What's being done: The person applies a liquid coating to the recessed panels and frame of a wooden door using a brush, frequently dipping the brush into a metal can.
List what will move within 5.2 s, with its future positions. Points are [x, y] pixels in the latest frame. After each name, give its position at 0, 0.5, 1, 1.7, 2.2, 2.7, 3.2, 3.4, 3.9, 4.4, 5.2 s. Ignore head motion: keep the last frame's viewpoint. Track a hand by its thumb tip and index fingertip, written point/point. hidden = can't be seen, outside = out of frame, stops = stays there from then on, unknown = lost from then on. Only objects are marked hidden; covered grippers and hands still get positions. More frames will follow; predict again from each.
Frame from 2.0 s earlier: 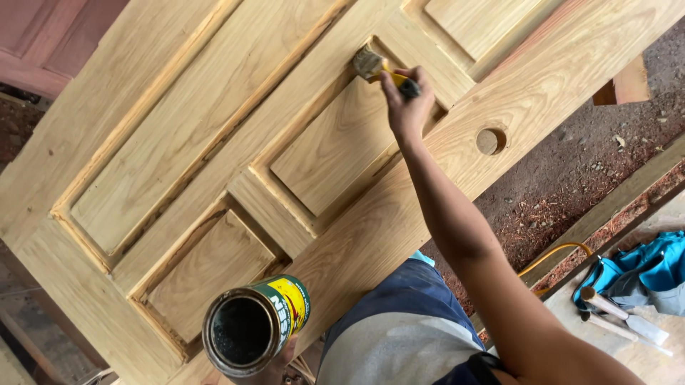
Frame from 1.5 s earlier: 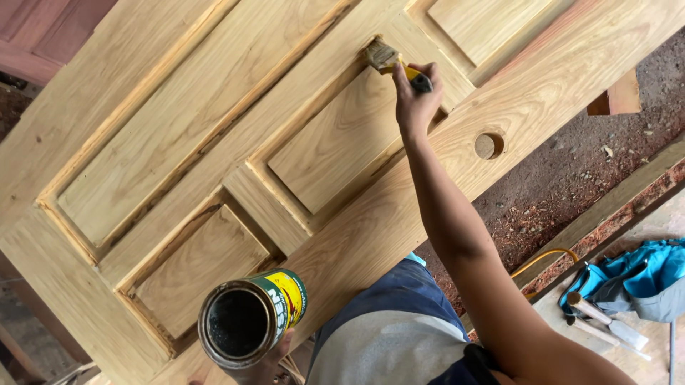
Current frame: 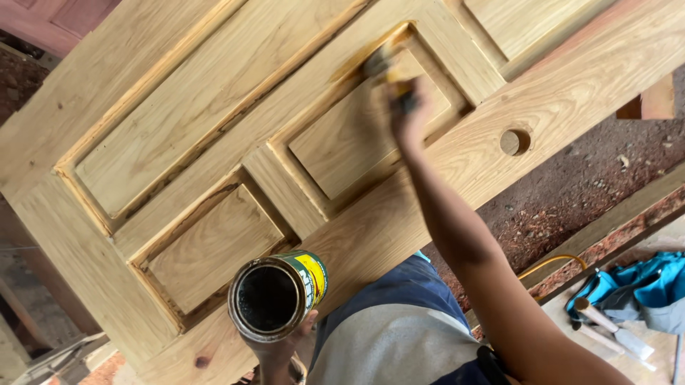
yellow and black paintbrush: [392, 77] [350, 118] [335, 246] [387, 211] [353, 146] [307, 150] [336, 128] [376, 97] [322, 136] [294, 148] [344, 103]
open green and yellow metal can: [275, 294] [289, 283] [342, 247] [329, 247] [266, 289] [240, 314] [244, 312] [243, 310] [250, 309] [256, 307] [265, 305]
left hand: [316, 314]/[249, 305] [324, 302]/[259, 278] [365, 274]/[305, 233] [353, 275]/[294, 232] [300, 308]/[236, 283] [276, 329]/[213, 316] [280, 329]/[213, 315] [280, 328]/[213, 315] [290, 321]/[228, 330] [294, 325]/[219, 318] [304, 321]/[232, 308]
right hand: [390, 83]/[403, 90] [353, 117]/[363, 117] [341, 251]/[331, 238] [387, 197]/[390, 191] [355, 152]/[365, 144] [312, 158]/[317, 152] [338, 133]/[342, 131] [367, 110]/[374, 109] [336, 131]/[338, 131] [310, 163]/[297, 169] [351, 116]/[341, 120]

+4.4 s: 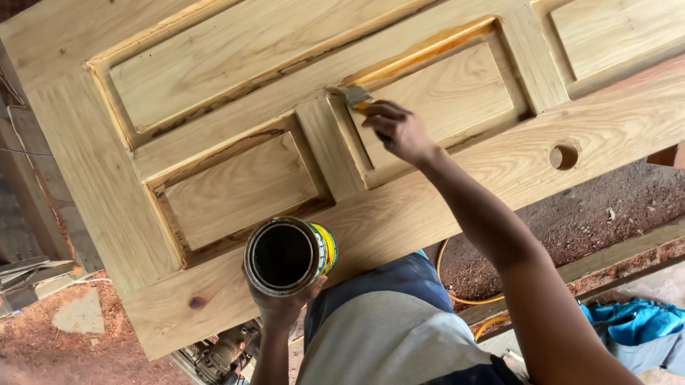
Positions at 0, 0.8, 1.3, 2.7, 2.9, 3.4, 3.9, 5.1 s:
yellow and black paintbrush: [364, 108] [431, 75] [510, 42] [447, 99] [397, 95] [380, 95] [388, 138] [388, 114]
open green and yellow metal can: [289, 255] [300, 254] [358, 225] [336, 216] [312, 254] [314, 282] [318, 266] [312, 255]
left hand: [321, 282]/[251, 256] [335, 279]/[267, 249] [386, 251]/[323, 207] [370, 238]/[302, 209] [350, 265]/[277, 256] [351, 289]/[282, 310] [358, 277]/[288, 289] [354, 273]/[285, 281]
right hand: [373, 127]/[361, 129] [432, 90]/[423, 91] [501, 43]/[506, 33] [456, 102]/[460, 88] [401, 89]/[403, 84] [377, 86]/[374, 83] [387, 128]/[386, 133] [385, 115]/[384, 118]

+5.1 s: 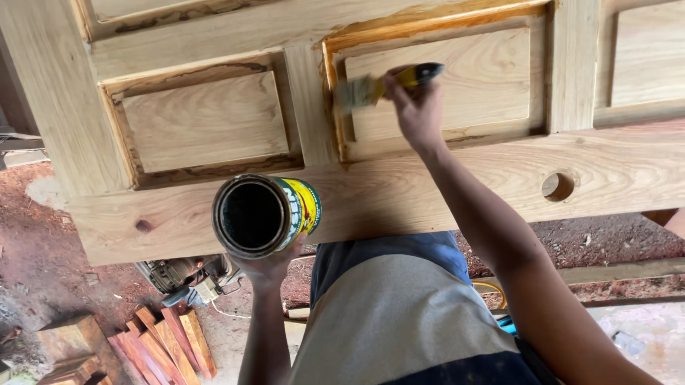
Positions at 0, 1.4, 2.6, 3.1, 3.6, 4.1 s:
yellow and black paintbrush: [385, 86] [322, 186] [343, 99] [334, 118] [349, 115] [316, 150]
open green and yellow metal can: [264, 215] [326, 193] [215, 207] [217, 221] [223, 220] [223, 219]
left hand: [304, 243]/[228, 235] [342, 219]/[285, 177] [256, 220]/[174, 200] [258, 237]/[173, 222] [266, 236]/[185, 226] [266, 234]/[183, 224]
right hand: [382, 86]/[380, 88] [321, 193]/[313, 179] [336, 103]/[341, 100] [333, 114]/[332, 112] [346, 121]/[343, 111] [315, 150]/[315, 137]

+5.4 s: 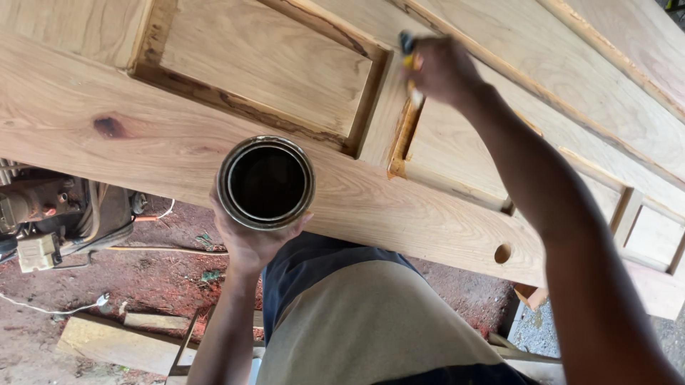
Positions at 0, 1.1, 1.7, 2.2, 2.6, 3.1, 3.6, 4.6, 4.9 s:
yellow and black paintbrush: [411, 66] [468, 85] [478, 135] [501, 193] [546, 196] [498, 136] [457, 82] [443, 69] [431, 109]
open green and yellow metal can: [265, 183] [296, 172] [348, 184] [423, 202] [437, 193] [394, 180] [307, 185] [300, 186] [301, 183]
left hand: [309, 213]/[228, 171] [326, 211]/[250, 161] [363, 218]/[320, 157] [410, 229]/[407, 168] [425, 224]/[423, 161] [400, 213]/[378, 152] [336, 218]/[264, 176] [333, 215]/[257, 175] [332, 217]/[256, 174]
right hand: [400, 89]/[405, 81] [463, 91]/[467, 87] [465, 142]/[467, 138] [496, 199]/[495, 180] [544, 191]/[546, 186] [495, 142]/[503, 131] [456, 89]/[466, 83] [440, 80]/[444, 71] [432, 92]/[442, 91]

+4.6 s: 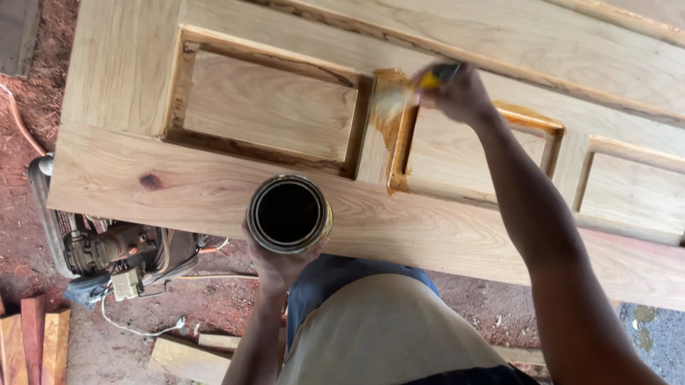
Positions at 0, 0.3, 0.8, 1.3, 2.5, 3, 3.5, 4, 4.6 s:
yellow and black paintbrush: [417, 88] [409, 127] [392, 167] [398, 142] [410, 155] [519, 162] [517, 205] [567, 175] [512, 82]
open green and yellow metal can: [290, 214] [292, 211] [294, 214] [298, 216] [330, 212] [398, 212] [435, 213] [410, 196] [333, 194]
left hand: [325, 237]/[251, 209] [326, 239]/[251, 209] [328, 241]/[255, 207] [332, 241]/[260, 208] [352, 237]/[303, 197] [396, 242]/[370, 183] [428, 245]/[413, 181] [410, 228]/[389, 166] [359, 225]/[307, 176]
right hand: [417, 98]/[417, 89] [407, 111]/[415, 109] [399, 162]/[396, 155] [397, 155]/[393, 150] [412, 148]/[418, 140] [519, 158]/[518, 151] [511, 202]/[517, 195] [570, 173]/[573, 170] [508, 81]/[515, 74]

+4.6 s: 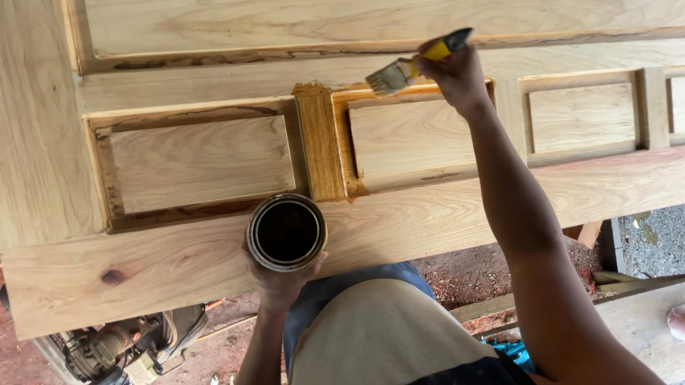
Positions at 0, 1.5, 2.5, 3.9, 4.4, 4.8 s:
yellow and black paintbrush: [417, 64] [401, 125] [403, 124] [405, 154] [392, 175] [457, 170]
open green and yellow metal can: [287, 232] [279, 232] [292, 225] [271, 238] [290, 233] [307, 225]
left hand: [323, 251]/[254, 226] [319, 254]/[239, 223] [331, 252]/[261, 223] [307, 262]/[231, 232] [325, 258]/[249, 224] [341, 253]/[274, 214]
right hand: [413, 65]/[417, 56] [395, 124]/[398, 122] [404, 122]/[406, 122] [396, 152]/[396, 154] [396, 170]/[397, 171] [444, 170]/[443, 169]

